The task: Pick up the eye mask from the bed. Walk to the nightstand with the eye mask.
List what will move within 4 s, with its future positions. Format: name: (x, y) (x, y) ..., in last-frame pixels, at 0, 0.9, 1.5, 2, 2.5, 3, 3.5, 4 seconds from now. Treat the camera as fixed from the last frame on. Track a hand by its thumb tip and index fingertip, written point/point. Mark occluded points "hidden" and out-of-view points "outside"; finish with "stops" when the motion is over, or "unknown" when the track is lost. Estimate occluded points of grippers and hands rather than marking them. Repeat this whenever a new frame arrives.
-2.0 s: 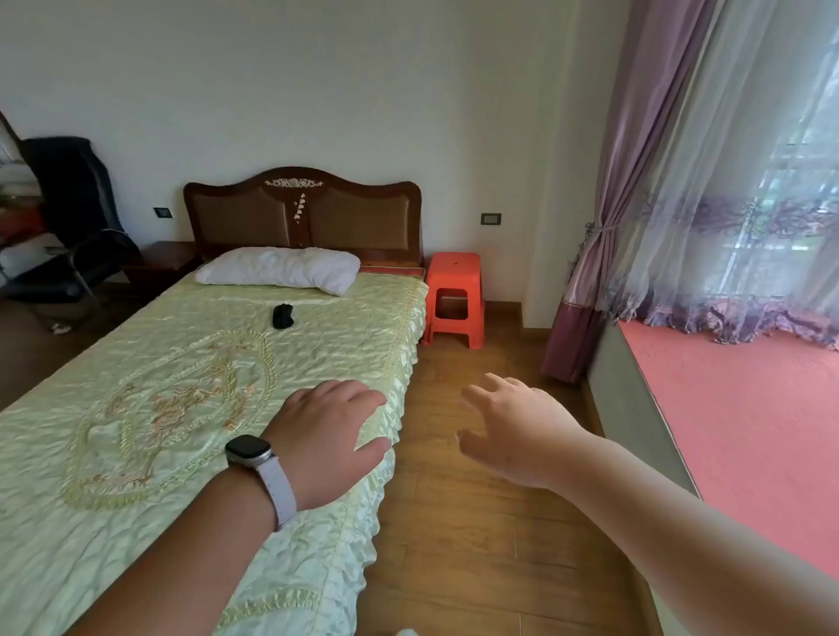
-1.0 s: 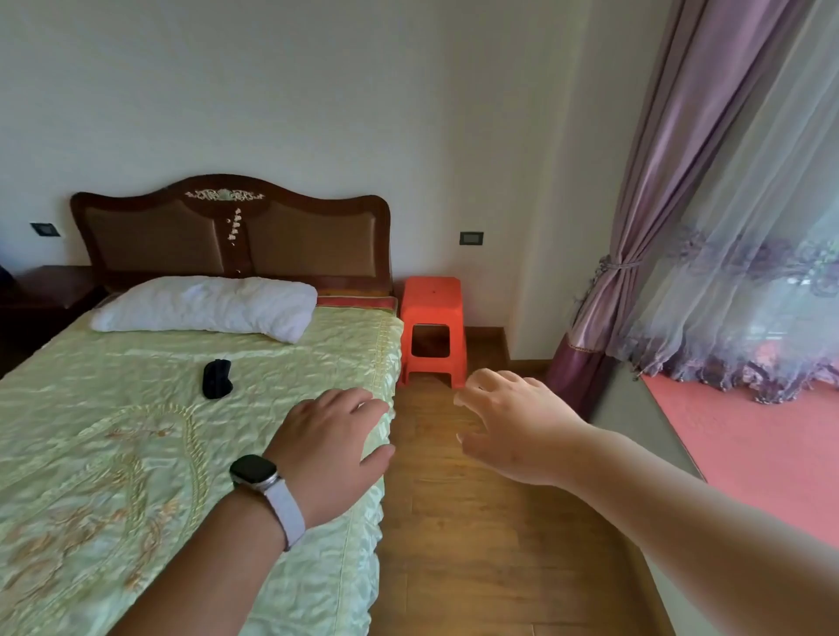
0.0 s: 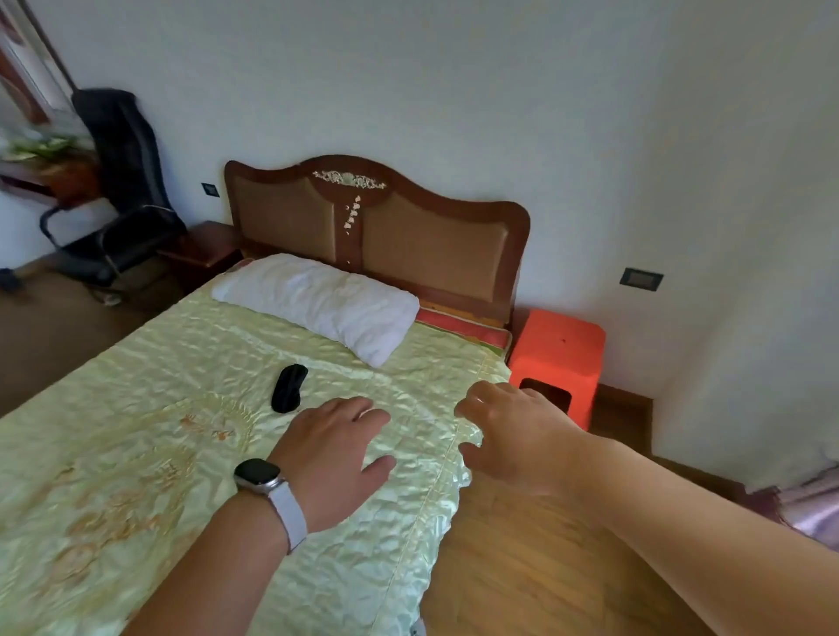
black and light blue eye mask: (288, 388) (288, 388) (288, 388) (288, 388) (288, 388) (289, 388) (281, 370) (261, 309)
left hand: (397, 451)/(393, 406) (289, 307)/(279, 299) (294, 295)/(281, 298) (276, 351)/(280, 352) (280, 413)/(279, 410) (280, 403)/(281, 400) (267, 387)/(269, 383) (250, 316)/(255, 313)
right hand: (455, 443)/(452, 406) (305, 288)/(299, 279) (313, 283)/(305, 285) (299, 327)/(294, 330) (302, 366)/(301, 368) (298, 372)/(298, 375) (292, 355)/(287, 357) (268, 295)/(258, 294)

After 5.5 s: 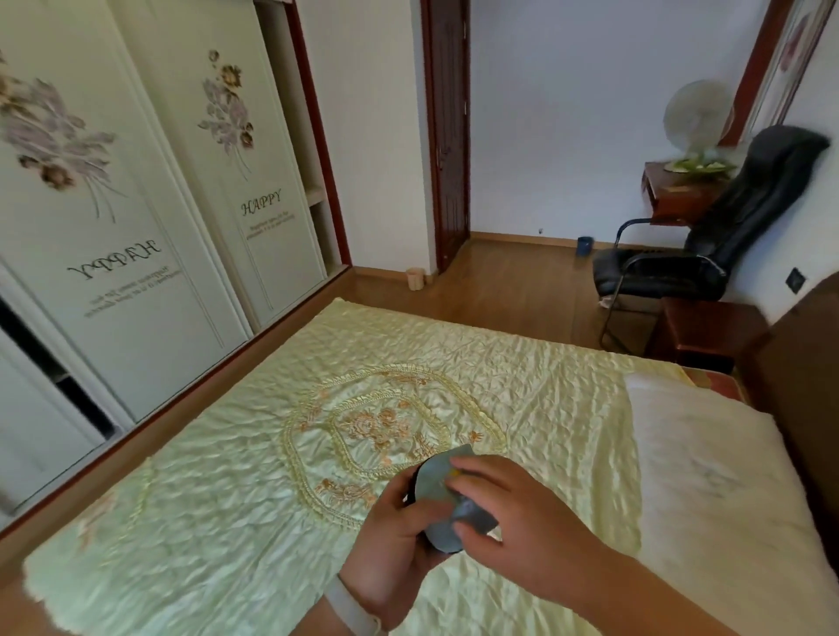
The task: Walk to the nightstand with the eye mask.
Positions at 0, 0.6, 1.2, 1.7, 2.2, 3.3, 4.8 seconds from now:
black and light blue eye mask: (443, 496) outside outside outside outside outside outside
left hand: (460, 518)/(456, 474) outside outside outside outside outside outside
right hand: (454, 525)/(446, 487) outside outside outside outside outside outside

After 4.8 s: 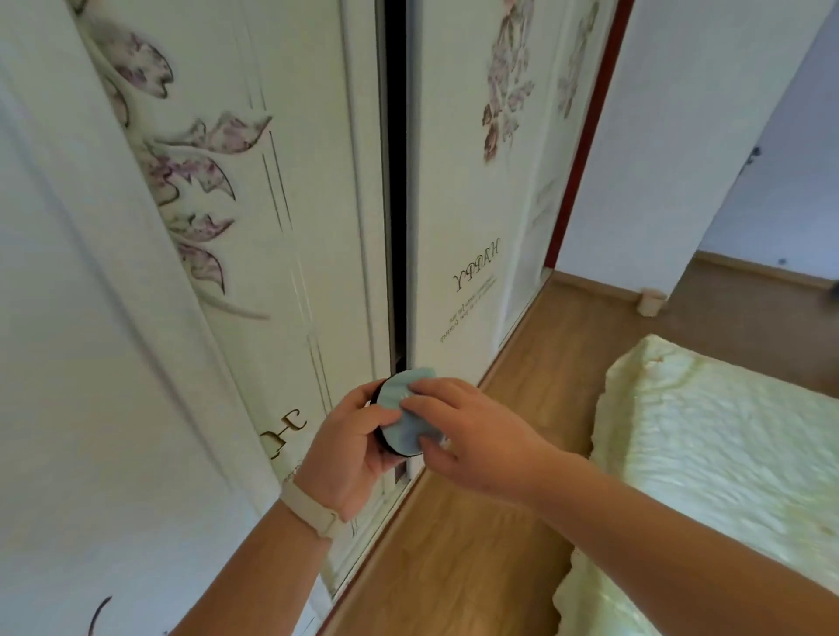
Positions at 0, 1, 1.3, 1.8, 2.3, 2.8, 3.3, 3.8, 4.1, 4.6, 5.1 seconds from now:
black and light blue eye mask: (408, 412) (656, 304) (695, 286) (660, 235) (626, 213) (638, 189) (648, 178) (639, 171) (651, 166) (686, 169) (737, 162)
left hand: (397, 413)/(406, 386) (650, 302)/(659, 293) (689, 281)/(695, 276) (654, 232)/(664, 229) (622, 211)/(629, 208) (635, 187)/(638, 185) (645, 176)/(648, 173) (636, 169)/(639, 168) (648, 164)/(654, 162) (684, 166)/(688, 167) (735, 161)/(739, 161)
right hand: (420, 440)/(402, 395) (656, 321)/(654, 294) (694, 298)/(693, 276) (660, 245)/(660, 228) (627, 220)/(626, 206) (640, 193)/(637, 183) (649, 182)/(647, 172) (639, 174)/(639, 166) (651, 167)/(651, 161) (688, 169)/(687, 164) (737, 164)/(739, 158)

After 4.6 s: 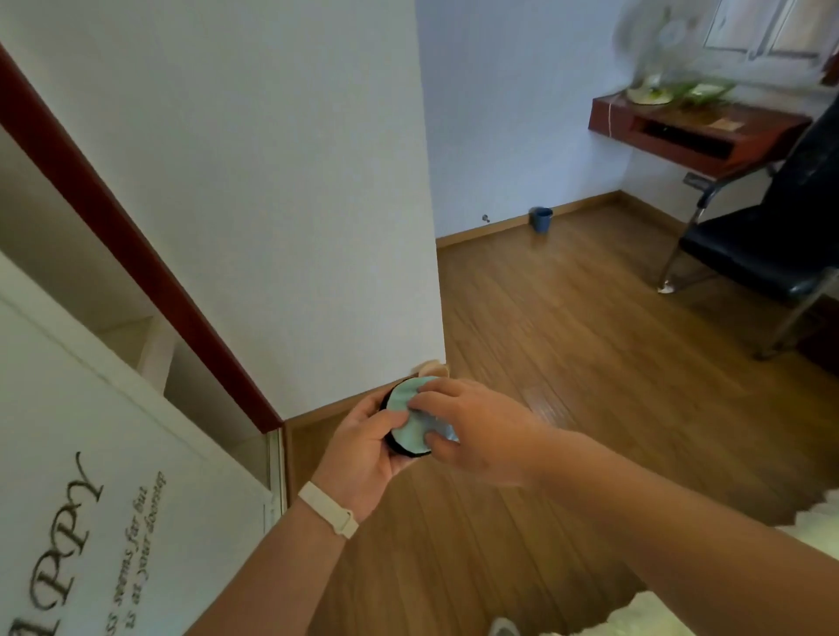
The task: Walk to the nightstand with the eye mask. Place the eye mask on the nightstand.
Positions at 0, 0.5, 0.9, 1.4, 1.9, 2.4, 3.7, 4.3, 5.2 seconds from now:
black and light blue eye mask: (414, 417) (496, 290) (523, 237) (615, 189) (791, 173) outside outside outside outside
left hand: (402, 410)/(409, 387) (490, 288)/(491, 275) (518, 234)/(528, 225) (610, 186)/(626, 180) (783, 168)/(805, 162) outside outside outside outside
right hand: (424, 433)/(404, 399) (506, 302)/(494, 278) (527, 248)/(523, 232) (612, 197)/(617, 178) (786, 186)/(795, 164) outside outside outside outside

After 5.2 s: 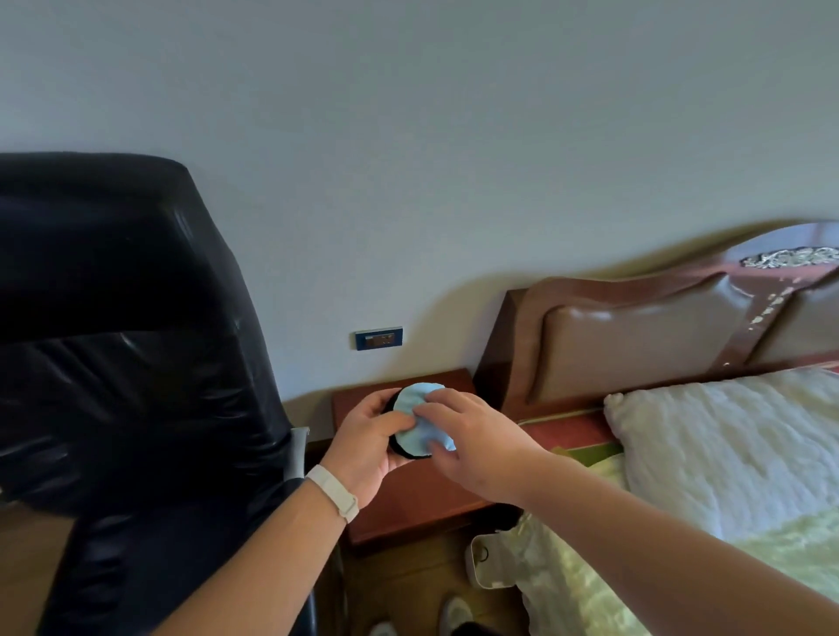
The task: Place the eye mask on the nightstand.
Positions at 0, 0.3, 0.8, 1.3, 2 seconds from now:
black and light blue eye mask: (421, 420) (413, 379) (423, 359) (435, 370) (442, 396)
left hand: (414, 419)/(415, 394) (406, 381)/(406, 361) (416, 359)/(416, 347) (427, 365)/(428, 360) (427, 396)/(424, 390)
right hand: (429, 441)/(415, 405) (422, 396)/(407, 367) (433, 368)/(420, 353) (441, 370)/(444, 364) (450, 397)/(452, 390)

